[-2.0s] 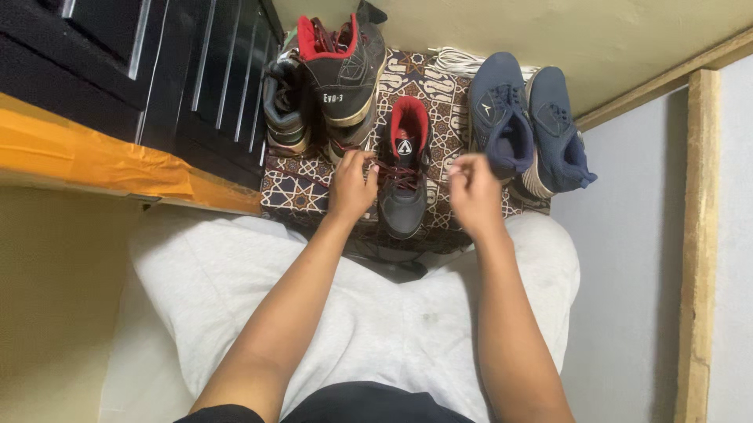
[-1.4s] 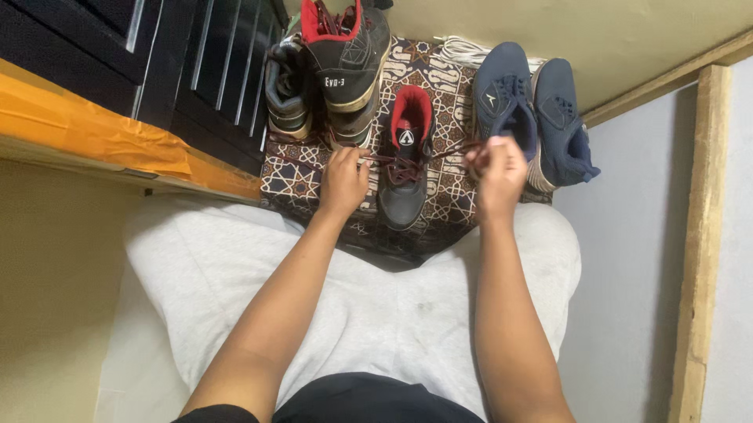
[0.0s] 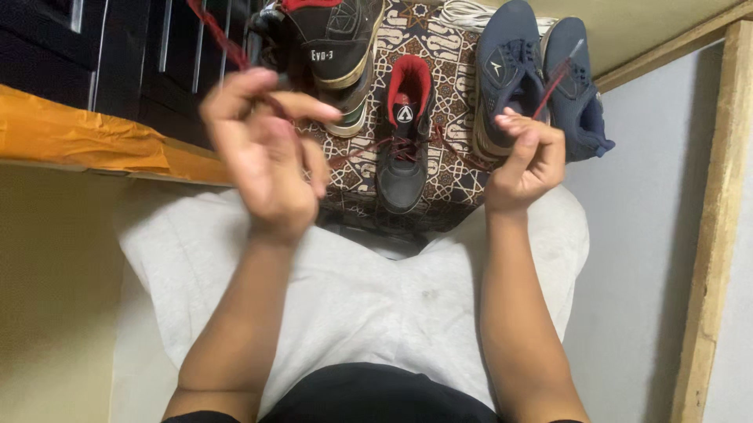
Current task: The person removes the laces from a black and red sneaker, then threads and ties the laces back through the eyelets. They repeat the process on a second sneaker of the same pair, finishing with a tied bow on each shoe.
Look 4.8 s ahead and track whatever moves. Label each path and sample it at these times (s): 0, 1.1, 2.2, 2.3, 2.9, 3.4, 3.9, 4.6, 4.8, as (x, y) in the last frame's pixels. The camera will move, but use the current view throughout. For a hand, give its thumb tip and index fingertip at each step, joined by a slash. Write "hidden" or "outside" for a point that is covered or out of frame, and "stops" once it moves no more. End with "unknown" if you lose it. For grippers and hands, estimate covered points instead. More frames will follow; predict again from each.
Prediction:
dark red shoelace: (404, 149) (383, 162) (411, 152) (428, 152) (456, 206) (481, 205) (486, 197) (409, 152) (405, 148)
left hand: (278, 122)/(276, 96) (378, 143)/(398, 132) (415, 169)/(391, 116) (423, 188)/(408, 131) (397, 186)/(409, 146) (421, 177)/(421, 142) (404, 174)/(418, 151) (348, 154)/(344, 136) (322, 131)/(314, 119)
right hand: (536, 130)/(513, 130) (382, 178)/(378, 185) (425, 142)/(421, 146) (463, 124)/(451, 134) (620, 148)/(588, 185) (654, 151)/(661, 180) (730, 168)/(709, 180) (481, 142)/(478, 145) (467, 129)/(470, 131)

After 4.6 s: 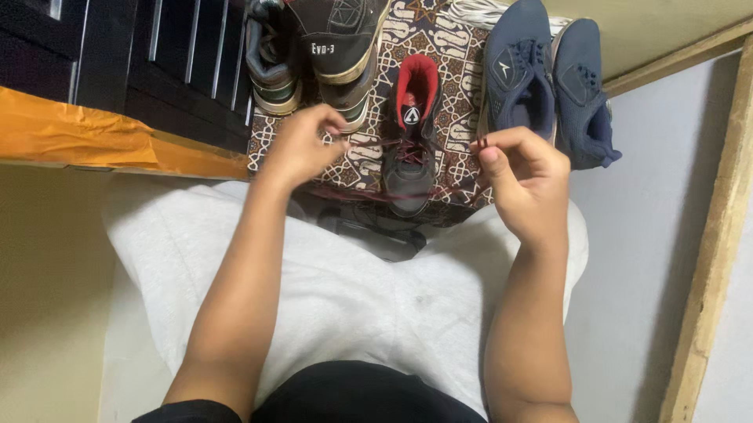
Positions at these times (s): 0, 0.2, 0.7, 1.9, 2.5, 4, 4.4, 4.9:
black and red sneaker: (411, 136) (411, 136) (415, 135) (405, 137) (398, 137) (400, 156) (402, 153) (393, 151)
dark red shoelace: (409, 153) (405, 149) (415, 148) (393, 154) (392, 152) (387, 147) (351, 133) (326, 147)
left hand: (346, 151)/(343, 132) (319, 127)/(312, 114) (408, 140)/(407, 123) (389, 134)/(384, 121) (389, 135)/(385, 120) (370, 131)/(374, 131) (292, 105)/(297, 102) (241, 103)/(230, 89)
right hand: (484, 148)/(481, 150) (470, 132)/(473, 134) (430, 137)/(447, 121) (403, 149)/(406, 139) (403, 147)/(404, 137) (394, 123)/(413, 115) (417, 132)/(425, 124) (418, 142)/(434, 127)

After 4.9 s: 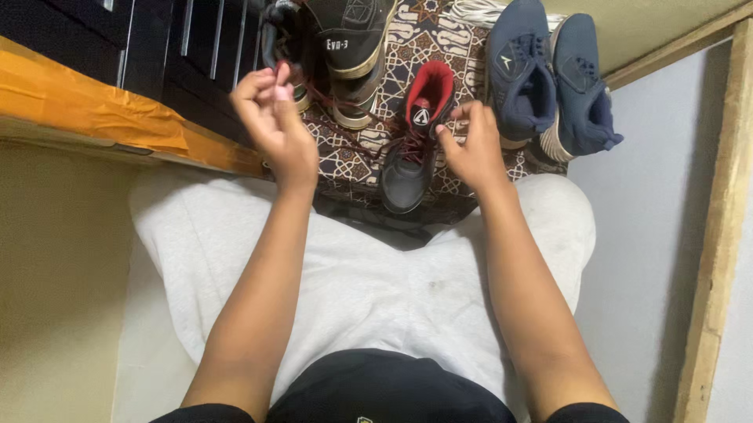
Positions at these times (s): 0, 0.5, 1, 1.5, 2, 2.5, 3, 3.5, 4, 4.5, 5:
black and red sneaker: (416, 137) (422, 138) (422, 134) (424, 135) (428, 129) stops
dark red shoelace: (359, 129) (412, 146) (413, 141) (414, 146) (407, 145) (424, 127) (428, 144) (427, 145) (429, 139) (428, 138) (436, 134)
left hand: (284, 88)/(275, 76) (404, 137)/(403, 127) (385, 124)/(384, 118) (391, 150)/(403, 140) (397, 139)/(415, 111) (340, 109)/(353, 94) (420, 165)/(417, 133) (401, 151)/(399, 151) (427, 168)/(427, 152) (427, 139)/(427, 133) (432, 138)/(433, 130)
right hand: (439, 128)/(454, 115) (432, 128)/(446, 97) (455, 128)/(454, 101) (448, 123)/(467, 95) (394, 168)/(384, 167) (520, 126)/(516, 117) (454, 161)/(455, 142) (448, 168)/(446, 161) (440, 165)/(433, 165) (439, 120)/(463, 109) (458, 124)/(450, 123)

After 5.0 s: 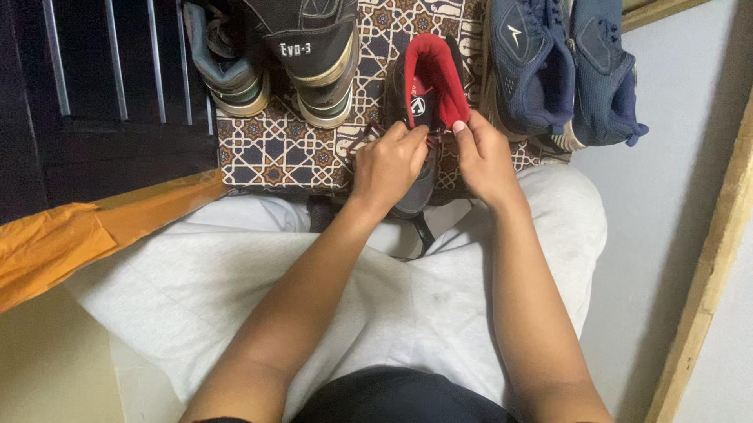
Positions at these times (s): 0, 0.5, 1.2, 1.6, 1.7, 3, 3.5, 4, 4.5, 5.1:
black and red sneaker: (421, 123) (428, 123) (433, 137) (436, 147) (438, 148) (443, 175) (451, 193) (451, 199) (457, 206) (467, 222)
dark red shoelace: (428, 136) (435, 137) (434, 141) (425, 140) (425, 139) (425, 151) (425, 152) (424, 140) (423, 147) (427, 149)
left hand: (424, 142)/(425, 129) (428, 141)/(430, 128) (430, 156)/(434, 123) (420, 163)/(425, 125) (421, 167)/(428, 126) (418, 197)/(415, 132) (423, 195)/(419, 136) (387, 163)/(414, 136) (388, 168)/(414, 139) (397, 172)/(418, 140)
right hand: (457, 123)/(446, 117) (455, 126)/(445, 118) (454, 134)/(452, 119) (489, 162)/(483, 147) (488, 162)/(483, 150) (464, 149)/(467, 145) (455, 149)/(464, 128) (464, 173)/(475, 172) (462, 152)/(469, 151) (453, 152)/(462, 144)

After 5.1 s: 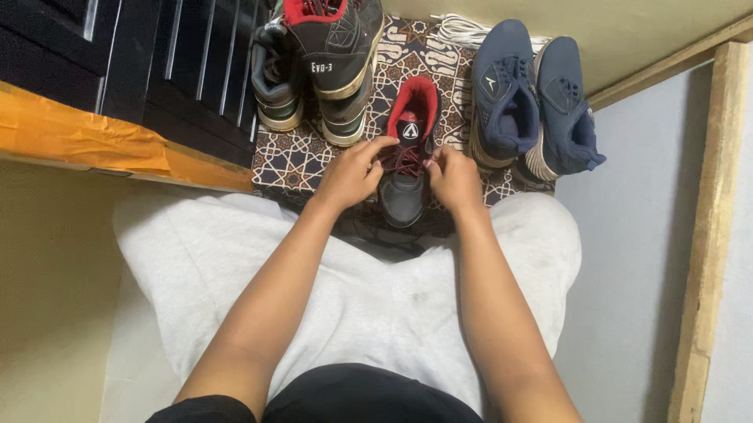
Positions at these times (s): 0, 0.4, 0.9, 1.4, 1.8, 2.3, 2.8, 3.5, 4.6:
black and red sneaker: (407, 153) (404, 152) (385, 142) stops
dark red shoelace: (408, 161) (405, 161) (406, 164) (400, 159) (393, 154) (409, 164) (419, 159) (414, 158) (384, 160)
left hand: (379, 165)/(395, 140) (374, 163)/(390, 141) (372, 156)/(376, 145) (352, 138)/(346, 138) (348, 135)/(345, 131) (401, 172)/(409, 152) (401, 191)/(410, 151) (376, 141)/(373, 158) (342, 134)/(352, 133)
right hand: (429, 162)/(437, 157) (447, 173)/(456, 166) (447, 159)/(454, 161) (445, 145)/(442, 150) (442, 137)/(446, 137) (418, 161)/(412, 146) (413, 161)/(407, 138) (434, 172)/(430, 180) (405, 173)/(401, 139)

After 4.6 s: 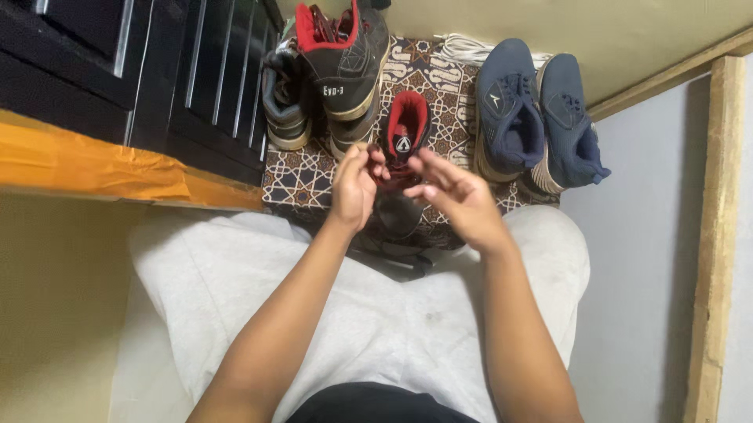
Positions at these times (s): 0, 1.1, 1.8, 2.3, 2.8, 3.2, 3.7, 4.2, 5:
black and red sneaker: (401, 165) (401, 165) (399, 135) (401, 142) (402, 142) (403, 156) (415, 176) (440, 171) (413, 150)
dark red shoelace: (398, 175) (407, 174) (419, 118) (409, 154) (409, 178) stops
left hand: (362, 153)/(372, 152) (403, 166)/(406, 150) (411, 158)/(399, 131) (408, 150)/(399, 131) (397, 148)/(387, 129) (382, 152)/(383, 150) (376, 157)/(382, 162) (423, 194)/(403, 149) (416, 189)/(396, 174)
right hand: (428, 192)/(422, 158) (414, 178)/(407, 167) (423, 103)/(424, 99) (411, 119)/(408, 110) (423, 105)/(414, 86) (416, 119)/(401, 96) (459, 148)/(452, 130) (468, 189)/(483, 189) (433, 176)/(433, 193)

